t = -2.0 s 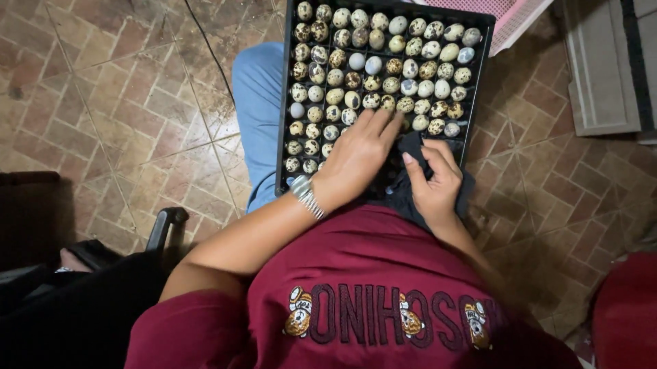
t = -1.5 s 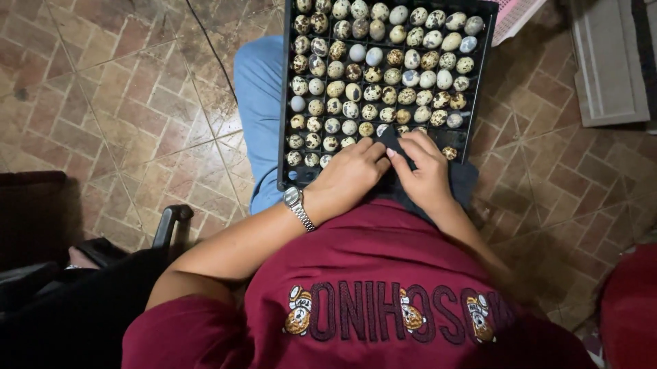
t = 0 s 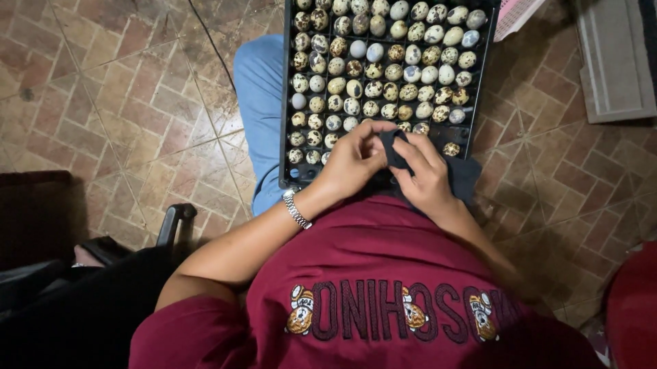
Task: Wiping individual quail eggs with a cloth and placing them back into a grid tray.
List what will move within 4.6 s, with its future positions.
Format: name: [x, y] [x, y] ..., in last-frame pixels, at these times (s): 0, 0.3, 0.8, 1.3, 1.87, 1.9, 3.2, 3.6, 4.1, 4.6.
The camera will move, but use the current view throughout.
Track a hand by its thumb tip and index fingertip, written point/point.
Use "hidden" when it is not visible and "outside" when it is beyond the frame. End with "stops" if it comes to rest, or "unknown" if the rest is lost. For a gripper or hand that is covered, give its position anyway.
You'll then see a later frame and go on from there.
dark wiping cloth: [398, 156] [400, 154] [402, 156] [405, 160] [405, 156] [406, 157] [412, 167] [423, 157] [445, 150] [454, 143]
cream speckled quail egg: hidden [384, 147] [388, 151] [392, 154] [393, 152] [393, 153] [391, 148] [346, 140] [356, 160] hidden
left hand: [393, 155]/[392, 125] [391, 149]/[391, 123] [396, 155]/[393, 141] [396, 155]/[401, 139] [392, 149]/[394, 138] [391, 147]/[395, 139] [393, 152]/[398, 136] [346, 151]/[342, 125] [349, 169]/[368, 147] [368, 165]/[372, 155]
right hand: [389, 158]/[392, 142] [386, 156]/[388, 142] [387, 158]/[399, 148] [401, 155]/[402, 153] [396, 155]/[401, 147] [398, 154]/[402, 148] [406, 153]/[410, 156] [438, 149]/[445, 141] [423, 146]/[466, 139] [445, 147]/[463, 126]

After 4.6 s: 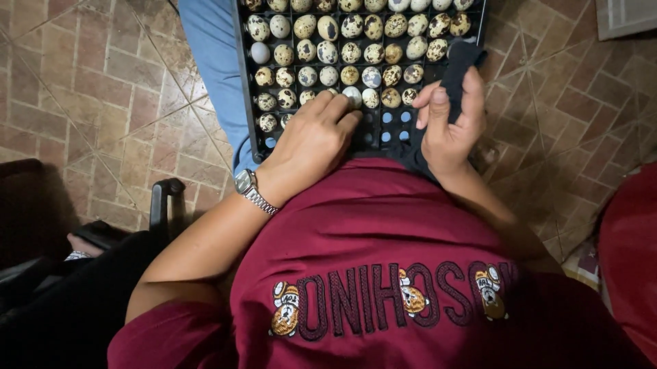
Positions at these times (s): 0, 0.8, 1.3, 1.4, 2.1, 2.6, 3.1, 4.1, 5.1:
dark wiping cloth: [452, 87] [450, 86] [403, 108] [401, 104] [397, 117] [410, 110] [407, 124] [402, 122] [392, 127]
brown-blotched quail egg: hidden hidden hidden hidden [373, 100] [402, 101] [408, 114] hidden [376, 87]
left hand: [351, 125]/[355, 112] [355, 123]/[351, 108] [330, 130]/[327, 121] [334, 125]/[334, 119] [377, 112]/[371, 88] [399, 97]/[393, 91] [407, 116]/[406, 89] [390, 110]/[395, 91] [378, 89]/[382, 74]
right hand: [441, 94]/[463, 64] [438, 92]/[458, 65] [391, 105]/[391, 81] [393, 102]/[392, 82] [380, 114]/[385, 94] [388, 113]/[405, 85] [409, 118]/[407, 101] [407, 97]/[408, 81] [404, 114]/[392, 93]

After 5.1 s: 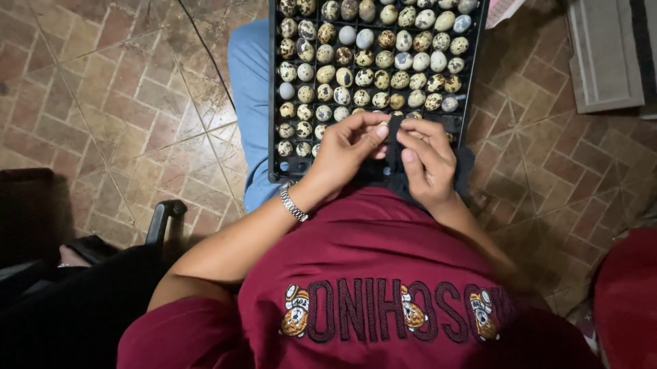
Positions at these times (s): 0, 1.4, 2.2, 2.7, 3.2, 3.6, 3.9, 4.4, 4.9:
brown-blotched quail egg: [384, 127] [391, 138] [389, 138] [388, 138] [387, 140] hidden hidden hidden hidden
left hand: [385, 128]/[389, 118] [390, 133]/[383, 129] [397, 146]/[390, 134] [389, 142]/[380, 131] [383, 133]/[384, 126] [388, 136]/[384, 134] stops
right hand: [407, 149]/[398, 132] [400, 146]/[406, 140] [401, 147]/[407, 148] [389, 149]/[400, 135] [397, 146]/[400, 141] [389, 151]/[399, 135] stops

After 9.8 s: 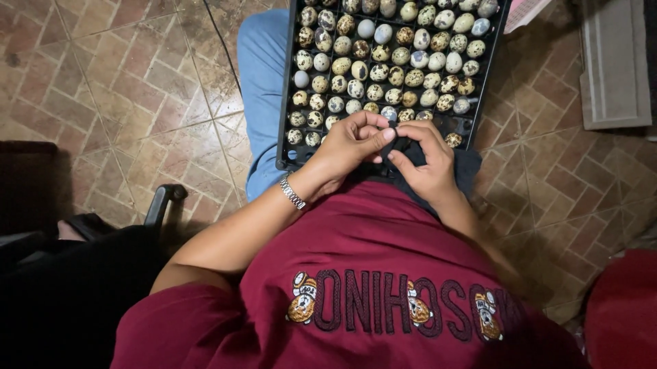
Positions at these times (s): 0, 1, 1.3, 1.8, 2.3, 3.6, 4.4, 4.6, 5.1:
dark-speckled quail egg: hidden hidden hidden hidden [365, 146] hidden hidden hidden [387, 135]
left hand: [391, 132]/[388, 126] [392, 131]/[389, 125] [392, 130]/[390, 125] [391, 141]/[385, 128] [343, 148]/[340, 135] [351, 142]/[355, 143] [372, 146]/[369, 149] [372, 141]/[371, 145] [389, 137]/[392, 118]

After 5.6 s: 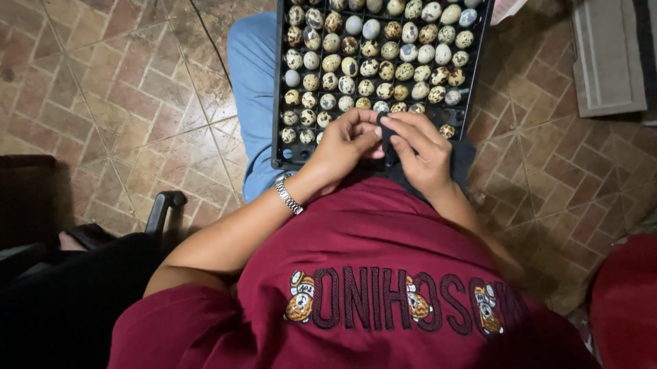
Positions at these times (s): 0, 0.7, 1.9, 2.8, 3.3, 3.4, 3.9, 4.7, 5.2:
dark wiping cloth: [392, 146] [398, 145] [398, 149] [401, 147] [396, 141] [395, 141] [401, 143] [414, 146] [414, 146]
dark-speckled quail egg: [377, 132] hidden hidden hidden [353, 126] [350, 132] [351, 130] hidden hidden
left hand: [382, 132]/[383, 120] [388, 137]/[386, 119] [389, 134]/[378, 115] [388, 136]/[382, 123] [359, 132]/[364, 113] [355, 137]/[363, 116] [354, 144]/[359, 120] [360, 143]/[357, 146] [362, 141]/[361, 139]
right hand: [393, 134]/[385, 123] [385, 139]/[391, 123] [378, 146]/[383, 120] [382, 144]/[387, 125] [397, 128]/[391, 119] [397, 127]/[390, 117] [397, 124]/[392, 116] [433, 120]/[435, 103] [434, 119]/[434, 103]

